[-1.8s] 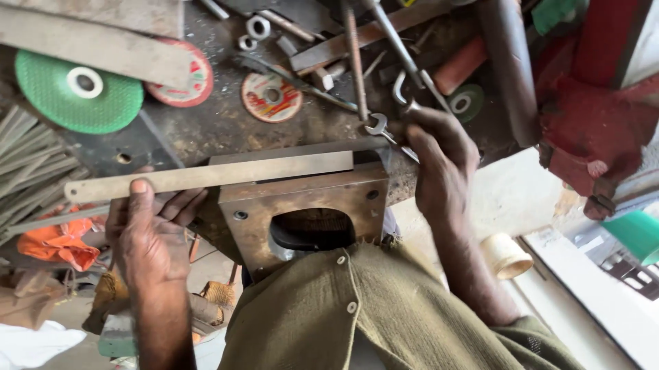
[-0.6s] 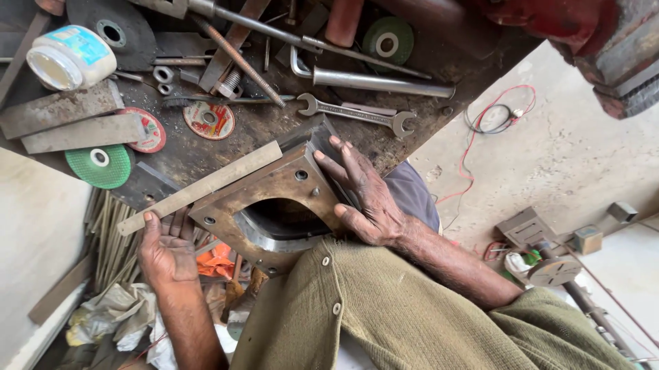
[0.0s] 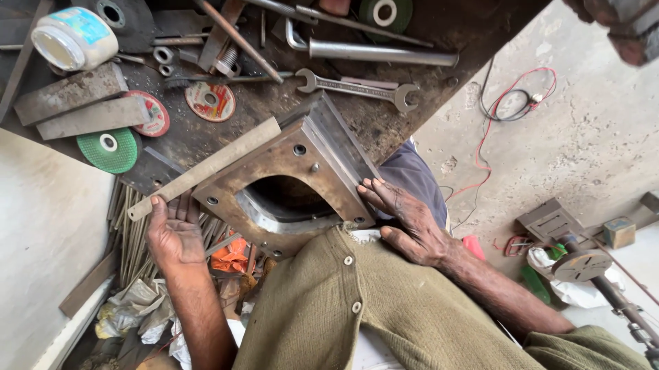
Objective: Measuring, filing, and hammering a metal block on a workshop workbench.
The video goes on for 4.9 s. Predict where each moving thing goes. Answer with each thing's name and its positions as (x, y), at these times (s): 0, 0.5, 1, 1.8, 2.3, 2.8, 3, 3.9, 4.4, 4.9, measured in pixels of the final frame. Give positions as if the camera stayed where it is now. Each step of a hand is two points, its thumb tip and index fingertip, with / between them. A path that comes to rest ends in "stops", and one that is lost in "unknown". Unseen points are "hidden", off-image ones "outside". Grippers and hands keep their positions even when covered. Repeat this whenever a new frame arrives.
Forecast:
steel ruler: (205, 168) (197, 164) (198, 162) (189, 169) (174, 175) (164, 178) (159, 178) (160, 178) (173, 176) (169, 177)
left hand: (153, 199)/(166, 187) (147, 200)/(160, 187) (146, 198)/(160, 185) (133, 203)/(145, 189) (122, 206)/(134, 195) (114, 199)/(126, 189) (110, 199)/(123, 188) (113, 198)/(125, 186) (129, 200)/(141, 190) (135, 201)/(146, 191)
right hand: (383, 232)/(376, 179) (398, 245)/(389, 200) (394, 245)/(396, 196) (374, 211)/(369, 173) (253, 173)/(259, 128) (254, 160)/(263, 119) (249, 158)/(261, 117) (238, 154)/(250, 115) (232, 156)/(245, 115) (221, 158)/(242, 112)

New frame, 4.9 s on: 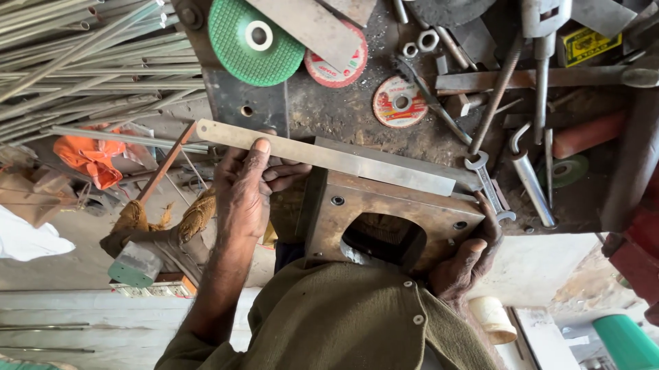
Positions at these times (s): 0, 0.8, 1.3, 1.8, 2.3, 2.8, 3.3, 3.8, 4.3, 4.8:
steel ruler: (325, 157) (327, 159) (334, 162) (346, 158) (385, 153) (398, 167) (400, 178) (392, 192) (387, 182) (393, 184)
left hand: (260, 145)/(271, 139) (266, 148)/(282, 145) (275, 155)/(290, 151) (265, 155)/(286, 152) (288, 173)/(297, 149) (328, 181)/(332, 154) (329, 194)/(335, 163) (330, 198)/(341, 182) (328, 190)/(335, 186) (328, 196)/(338, 188)
right hand: (482, 249)/(483, 202) (477, 249)/(475, 204) (482, 244)/(482, 203) (495, 255)/(494, 211) (496, 277)/(496, 228) (372, 338)/(371, 321) (351, 319)/(377, 306) (343, 308)/(369, 294) (347, 310)/(363, 291) (345, 309)/(363, 293)

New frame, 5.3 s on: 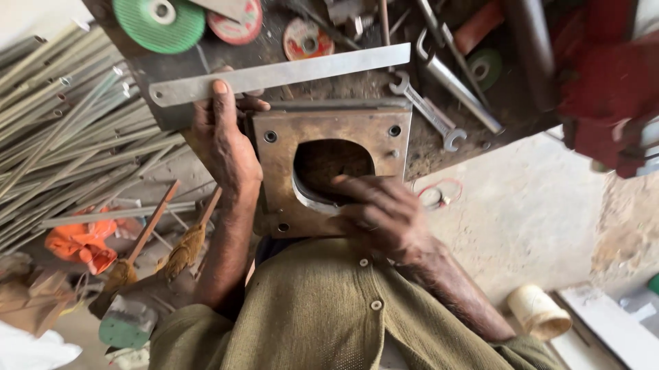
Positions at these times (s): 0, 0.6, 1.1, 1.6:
steel ruler: (280, 74) (436, 104) (414, 53) (369, 89)
left hand: (217, 87)/(229, 71) (445, 138)/(477, 126) (443, 123)/(449, 100) (397, 189)/(395, 170)
right hand: (329, 230)/(343, 209) (429, 185)/(444, 189) (446, 177)/(455, 172) (405, 167)/(399, 151)

